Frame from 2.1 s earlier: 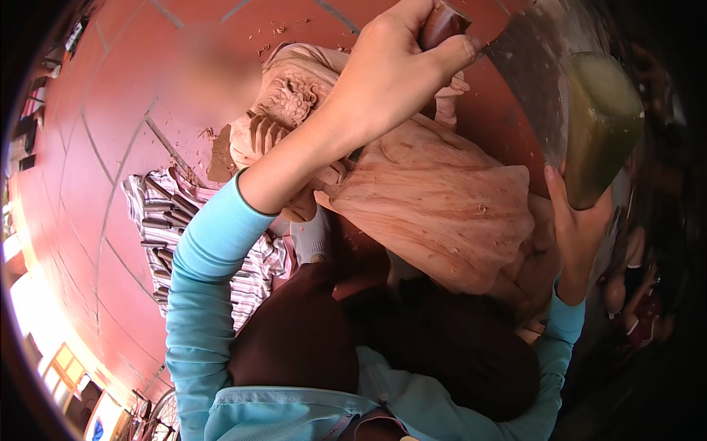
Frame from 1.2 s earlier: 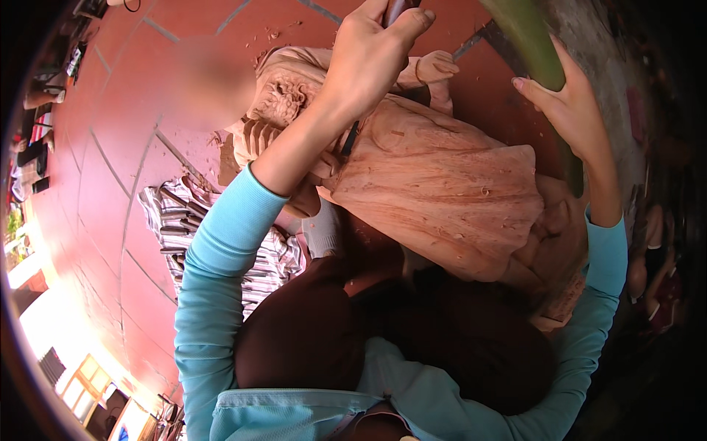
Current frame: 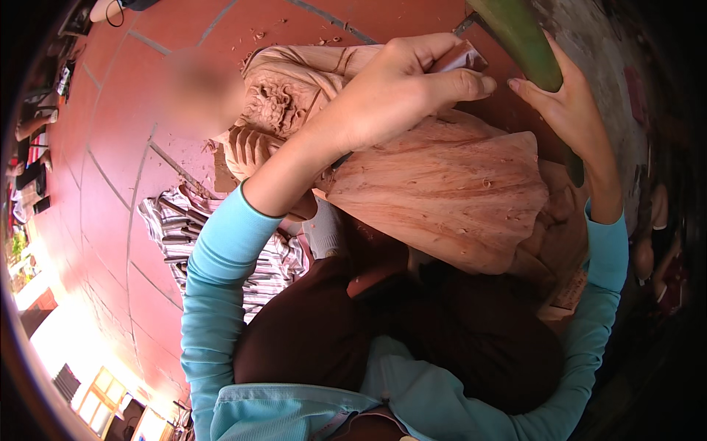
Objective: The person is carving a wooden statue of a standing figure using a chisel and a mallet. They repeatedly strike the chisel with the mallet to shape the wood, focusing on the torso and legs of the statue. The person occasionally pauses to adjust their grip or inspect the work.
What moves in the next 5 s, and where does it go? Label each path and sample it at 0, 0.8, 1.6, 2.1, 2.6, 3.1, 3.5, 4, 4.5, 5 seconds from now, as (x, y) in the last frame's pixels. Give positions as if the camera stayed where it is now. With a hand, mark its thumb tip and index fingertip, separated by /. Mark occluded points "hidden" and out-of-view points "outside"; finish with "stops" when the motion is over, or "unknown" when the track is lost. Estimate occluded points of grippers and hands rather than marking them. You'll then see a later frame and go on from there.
green mallet: (538, 61) (540, 63) (539, 97) (551, 84) (536, 62) (533, 79) (522, 117) (497, 134) (510, 133) (502, 159)
wide chisel with brown handle: (414, 99) (375, 67) (426, 127) (344, 76) (342, 68) (408, 100) (320, 120) (236, 309) (232, 299) hidden
left hand: (477, 82)/(472, 82) (414, 20)/(413, 30) (487, 120)/(489, 109) (380, 1)/(379, 7) (375, 6)/(376, 13) (481, 82)/(480, 64) (383, 121)/(377, 102) (233, 303)/(206, 297) (244, 268)/(242, 266) (252, 263)/(254, 262)
right hand: (517, 78)/(525, 25) (513, 74)/(520, 22) (535, 121)/(548, 68) (527, 105)/(539, 75) (508, 65)/(513, 13) (530, 94)/(539, 48) (521, 145)/(530, 96) (496, 177)/(497, 161) (505, 166)/(510, 155) (492, 185)/(496, 166)

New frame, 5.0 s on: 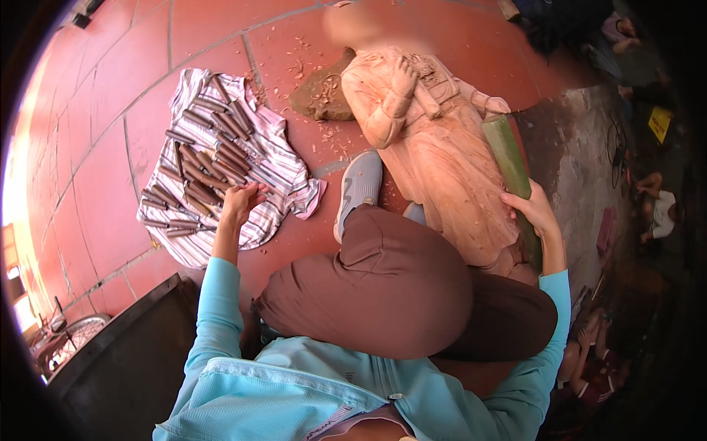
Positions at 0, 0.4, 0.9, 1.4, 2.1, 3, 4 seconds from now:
green mallet: (515, 182) (514, 180) (557, 157) (566, 143) (559, 141) (560, 139) (556, 144)
narrow chisel with brown handle: (243, 191) (381, 73) (497, 102) (490, 96) (482, 98) (485, 101) (476, 100)
left hand: (254, 184)/(256, 184) (397, 69)/(384, 58) (531, 100)/(520, 88) (519, 91)/(510, 75) (509, 82)/(502, 64) (513, 87)/(510, 70) (505, 84)/(499, 67)
right hand: (504, 195)/(508, 187) (503, 191)/(504, 185) (542, 160)/(547, 151) (552, 152)/(564, 130) (542, 152)/(553, 130) (543, 149)/(554, 128) (541, 150)/(553, 124)

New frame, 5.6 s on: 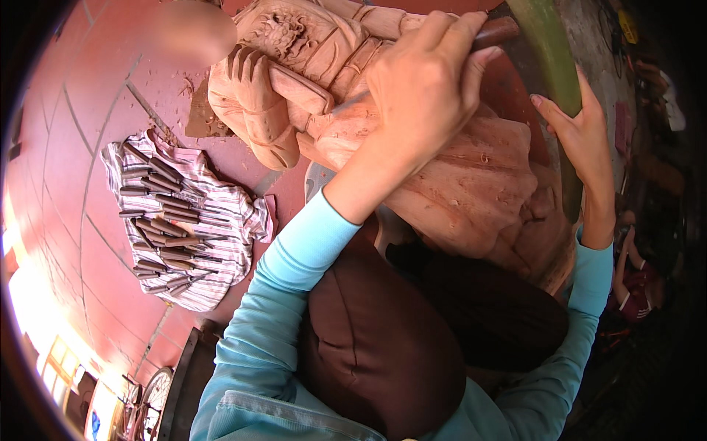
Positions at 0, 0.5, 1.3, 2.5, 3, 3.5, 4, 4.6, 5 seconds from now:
green mallet: (562, 83) (571, 93) (565, 95) (534, 155) (519, 198) (505, 214) (503, 224) (485, 222) (522, 226)
narrow chisel with brown handle: (431, 64) (414, 48) (427, 62) (428, 133) (406, 174) (385, 187) (385, 188) (364, 212) (418, 191)
left hand: (502, 56)/(486, 20) (475, 16)/outside (491, 38)/(479, 4) (467, 152)/(488, 125) (444, 210)/(456, 187) (413, 225)/(418, 207) (412, 227)/(417, 207) (407, 230)/(394, 214) (438, 219)/(440, 214)
right hand: (535, 93)/(547, 56) (538, 93)/(550, 55) (537, 96)/(550, 58) (518, 106)/(552, 107) (522, 124)/(546, 182) (493, 195)/(530, 166) (512, 152)/(529, 218) (499, 149)/(488, 222) (516, 133)/(554, 166)

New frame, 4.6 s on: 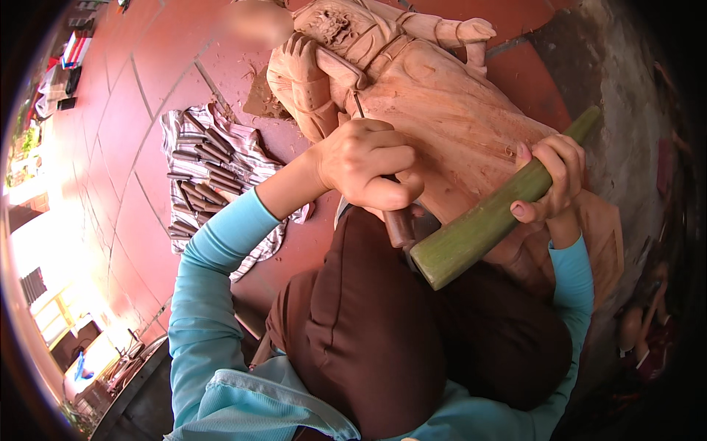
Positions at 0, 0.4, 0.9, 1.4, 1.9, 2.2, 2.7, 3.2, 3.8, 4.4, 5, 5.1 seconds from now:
green mallet: (503, 209) (541, 220) (534, 225) (507, 220) (514, 231) (489, 215) (490, 221) (489, 223) (507, 234) (489, 223) (496, 216) (502, 211)
narrow chisel with brown handle: (382, 176) (439, 171) (399, 175) (380, 189) (390, 179) (379, 177) (377, 181) (385, 182) (378, 178) (364, 195) (385, 167) (386, 176)
left hand: (422, 202)/(410, 182) (457, 203)/(457, 194) (445, 201)/(408, 194) (407, 231)/(398, 219) (428, 202)/(401, 197) (411, 205)/(388, 200) (420, 223)/(398, 224) (422, 223)/(423, 209) (421, 217)/(419, 202) (397, 245)/(399, 218) (432, 214)/(426, 195) (437, 222)/(430, 201)
right hand: (522, 144)/(502, 200) (539, 128)/(569, 147) (533, 133)/(557, 151) (511, 156)/(503, 201) (519, 164)/(526, 207) (506, 160)/(481, 213) (511, 148)/(502, 187) (510, 144)/(510, 168) (517, 157)/(513, 202) (526, 146)/(513, 177) (520, 140)/(525, 151) (523, 140)/(532, 144)

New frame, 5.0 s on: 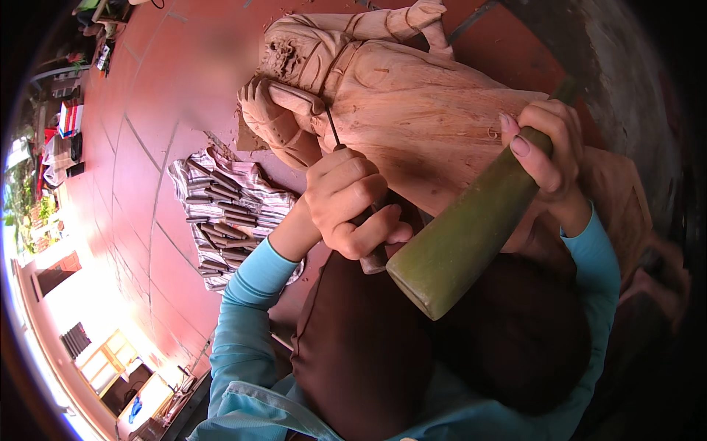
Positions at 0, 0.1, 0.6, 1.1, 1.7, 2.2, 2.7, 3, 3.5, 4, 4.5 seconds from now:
green mallet: (484, 215) (490, 207) (516, 194) (500, 141) (491, 97) (479, 82) (487, 84) stops
narrow chisel with brown handle: (351, 193) (353, 203) (361, 174) (334, 195) (364, 157) (313, 182) (285, 196) (243, 213) (233, 221) (234, 214) (239, 218)
left hand: (413, 227)/(395, 213) (418, 235)/(398, 219) (432, 220)/(416, 183) (375, 209)/(355, 184) (386, 142)/(345, 104) (359, 190)/(346, 163) (299, 199)/(282, 177) (258, 206)/(247, 205) (237, 209)/(231, 207) (238, 205)/(233, 199) (246, 213)/(238, 206)
right hand: (499, 122)/(498, 137) (503, 119)/(506, 126) (513, 117)/(522, 117) (508, 112)/(511, 97) (480, 104)/(468, 57) (475, 94)/(472, 41) (481, 93)/(480, 46) stops

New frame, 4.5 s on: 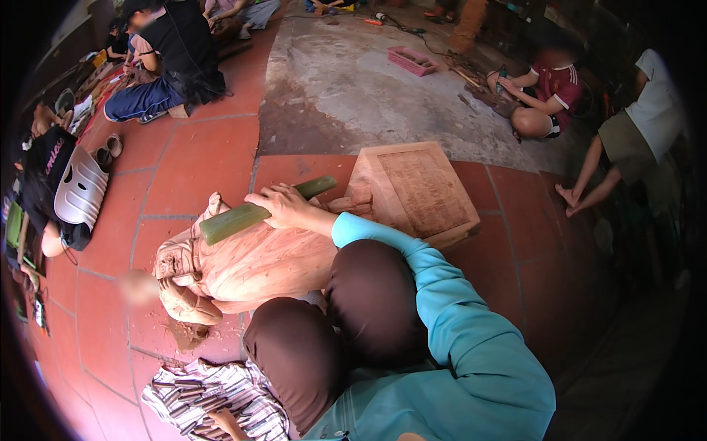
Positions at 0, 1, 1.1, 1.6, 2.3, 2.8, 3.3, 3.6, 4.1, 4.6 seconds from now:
green mallet: (263, 209) (264, 206) (263, 206) (269, 206) (260, 210) (271, 208) (258, 207) (265, 201) (261, 201) (263, 186)
narrow chisel with brown handle: (221, 418) (246, 412) (248, 412) (245, 412) hidden hidden (230, 429) (225, 423) (243, 419) hidden
left hand: (222, 411)/(214, 410) (247, 397)/(251, 397) (247, 397)/(251, 397) (249, 401)/(247, 410) (251, 424)/(248, 427) (251, 414)/(249, 415) (239, 408)/(239, 406) (231, 407)/(231, 410) (248, 407)/(248, 411) (243, 419)/(249, 422)
right hand: (266, 219)/(248, 198) (272, 208)/(254, 193) (270, 208)/(251, 192) (275, 209)/(259, 193) (265, 218)/(251, 198) (269, 218)/(254, 198) (266, 219)/(253, 198) (270, 205)/(260, 191) (272, 203)/(259, 188) (272, 193)/(265, 177)

